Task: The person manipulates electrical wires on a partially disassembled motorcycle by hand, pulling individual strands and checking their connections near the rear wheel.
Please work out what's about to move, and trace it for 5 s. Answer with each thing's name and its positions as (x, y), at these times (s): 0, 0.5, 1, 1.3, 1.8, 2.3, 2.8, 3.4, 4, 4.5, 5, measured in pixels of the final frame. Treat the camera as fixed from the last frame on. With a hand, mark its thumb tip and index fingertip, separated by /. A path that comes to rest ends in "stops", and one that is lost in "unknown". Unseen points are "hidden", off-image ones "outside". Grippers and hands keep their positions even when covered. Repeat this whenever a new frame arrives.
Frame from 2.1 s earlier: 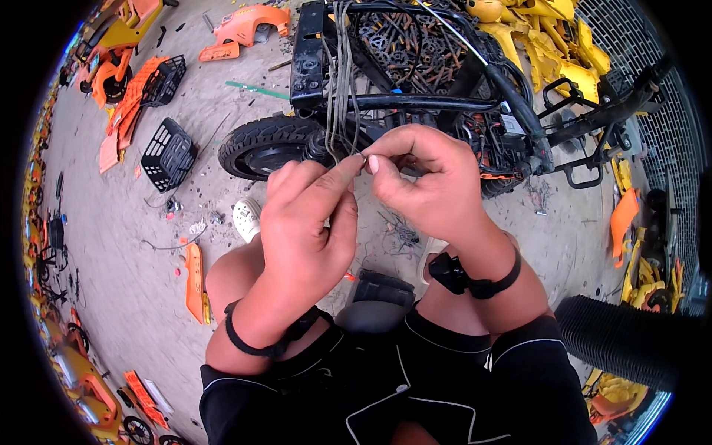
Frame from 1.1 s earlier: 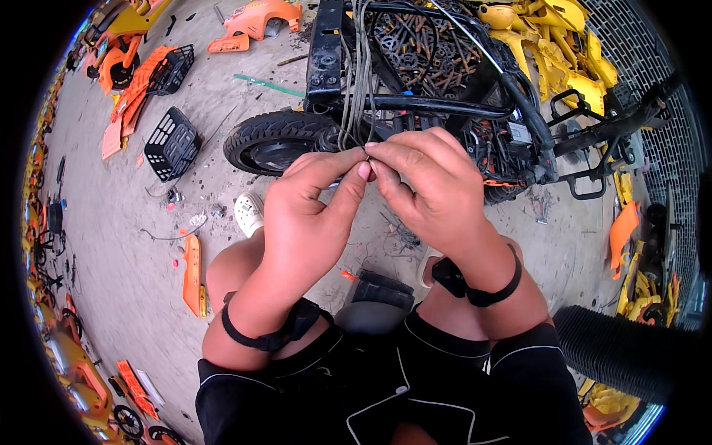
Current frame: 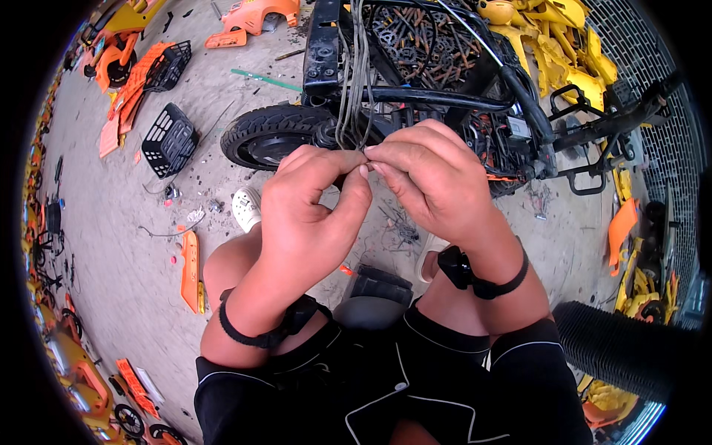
thin silver wire: (367, 161) (369, 173) (369, 165) (366, 171) (370, 172) (370, 182) (372, 173) (370, 165) (373, 178) (371, 170) (368, 165)
left hand: (360, 176)/(363, 164) (357, 186)/(364, 177) (359, 179)/(362, 172) (357, 186)/(362, 177) (357, 184)/(362, 180) (356, 200)/(363, 191) (358, 190)/(364, 184) (366, 178)/(366, 158) (362, 186)/(362, 183) (353, 183)/(350, 182) (347, 178)/(346, 175)
right hand: (379, 173)/(378, 152) (378, 180)/(378, 160) (380, 174)/(378, 154) (381, 176)/(380, 164) (381, 180)/(381, 165) (381, 187)/(383, 176) (384, 180)/(381, 164) (383, 173)/(387, 161) (384, 193)/(392, 173) (397, 176)/(401, 167) (410, 175)/(416, 168)

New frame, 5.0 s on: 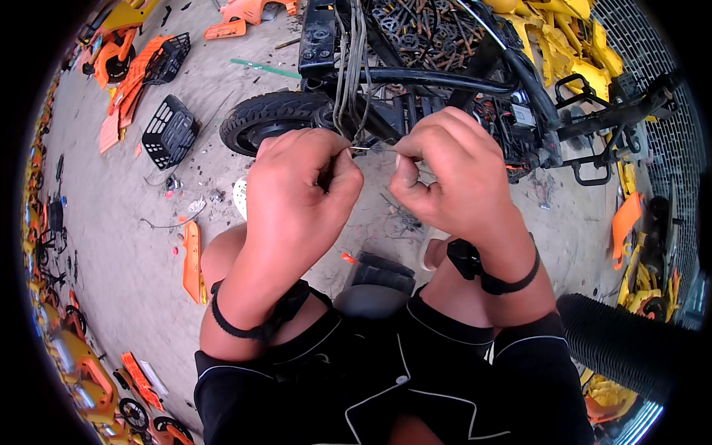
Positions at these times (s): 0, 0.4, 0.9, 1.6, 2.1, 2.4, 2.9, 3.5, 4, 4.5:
thin silver wire: (365, 148) (365, 145) (345, 153) (370, 155) (378, 159) (381, 160) (347, 127) (306, 120) (292, 149) (269, 133)
left hand: (343, 161)/(342, 158) (332, 161)/(332, 157) (313, 151)/(314, 147) (364, 176)/(370, 193) (367, 177)/(373, 191) (367, 180)/(373, 189) (339, 168)/(351, 180) (276, 113)/(305, 113) (191, 99)/(203, 86) (129, 142)/(136, 129)
right hand: (409, 158)/(416, 150) (425, 154)/(434, 150) (413, 163)/(415, 152) (398, 152)/(389, 124) (399, 156)/(391, 145) (401, 152)/(393, 144) (398, 145)/(391, 136) (323, 216)/(310, 177) (350, 178)/(338, 186) (412, 142)/(389, 134)

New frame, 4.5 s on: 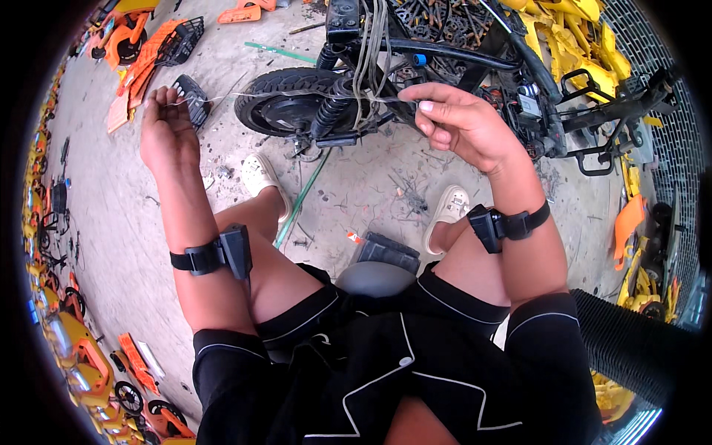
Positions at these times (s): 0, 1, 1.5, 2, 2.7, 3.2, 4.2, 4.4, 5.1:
thin silver wire: (291, 95) (293, 143) (301, 161) (410, 160) (359, 110) (353, 113) (367, 113) (367, 115) (359, 123)
left hand: (149, 102)/(157, 91) (108, 170)/(113, 161) (106, 179)/(110, 168) (205, 98)/(218, 92) (316, 89)/(334, 86) (317, 84)/(333, 77) (376, 131)/(377, 131) (375, 139)/(374, 134) (367, 135)/(364, 130)
right hand: (426, 107)/(404, 101) (460, 150)/(452, 151) (469, 159)/(439, 151) (417, 166)/(386, 142) (381, 132)/(379, 148) (376, 136)/(373, 161) (379, 110)/(375, 110) (377, 115)/(373, 114) (367, 122)/(361, 117)

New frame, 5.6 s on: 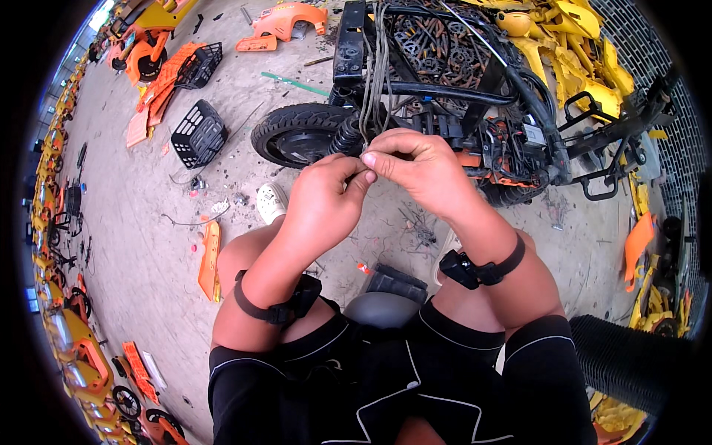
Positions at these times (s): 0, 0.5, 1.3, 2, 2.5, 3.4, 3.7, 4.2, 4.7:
thin silver wire: (365, 164) (369, 153) (373, 155) (384, 158) (376, 153) (386, 155) (385, 152) (380, 169) (366, 159)
left hand: (370, 175)/(363, 174) (374, 167)/(376, 170) (374, 177)/(382, 191) (379, 180)/(387, 193) (371, 166)/(370, 161) (383, 166)/(385, 164) (382, 167)/(379, 159) (380, 174)/(374, 163) (357, 146)/(359, 141)
right hand: (370, 160)/(367, 159) (375, 146)/(368, 147) (380, 165)/(360, 160) (384, 169)/(373, 170) (386, 143)/(382, 145) (393, 149)/(390, 148) (394, 146)/(393, 146) (385, 159)/(386, 164) (364, 174)/(368, 154)

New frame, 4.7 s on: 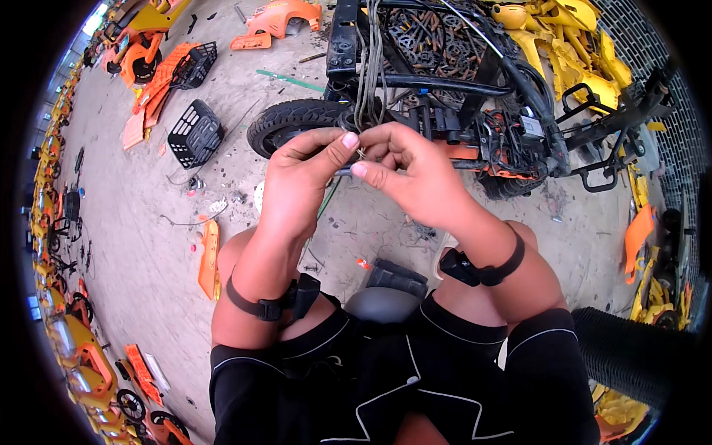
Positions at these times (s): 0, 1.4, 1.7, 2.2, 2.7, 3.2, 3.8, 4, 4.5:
thin silver wire: (360, 154) (360, 156) (363, 173) (342, 161) (348, 169) (316, 152) (295, 162) (295, 160) (304, 169)
left hand: (351, 140)/(353, 135) (347, 149)/(350, 144) (349, 161)/(351, 159) (331, 134)/(335, 134) (310, 126)/(318, 126) (227, 110)/(233, 109) (181, 134)/(185, 132) (175, 144)/(179, 142) (183, 157)/(179, 158)
right hand: (359, 168)/(363, 149) (375, 161)/(370, 170) (379, 166)/(369, 187) (361, 175)/(361, 162) (357, 161)/(358, 181) (365, 176)/(370, 186) (390, 194)/(390, 197) (404, 179)/(397, 170) (424, 182)/(420, 174)

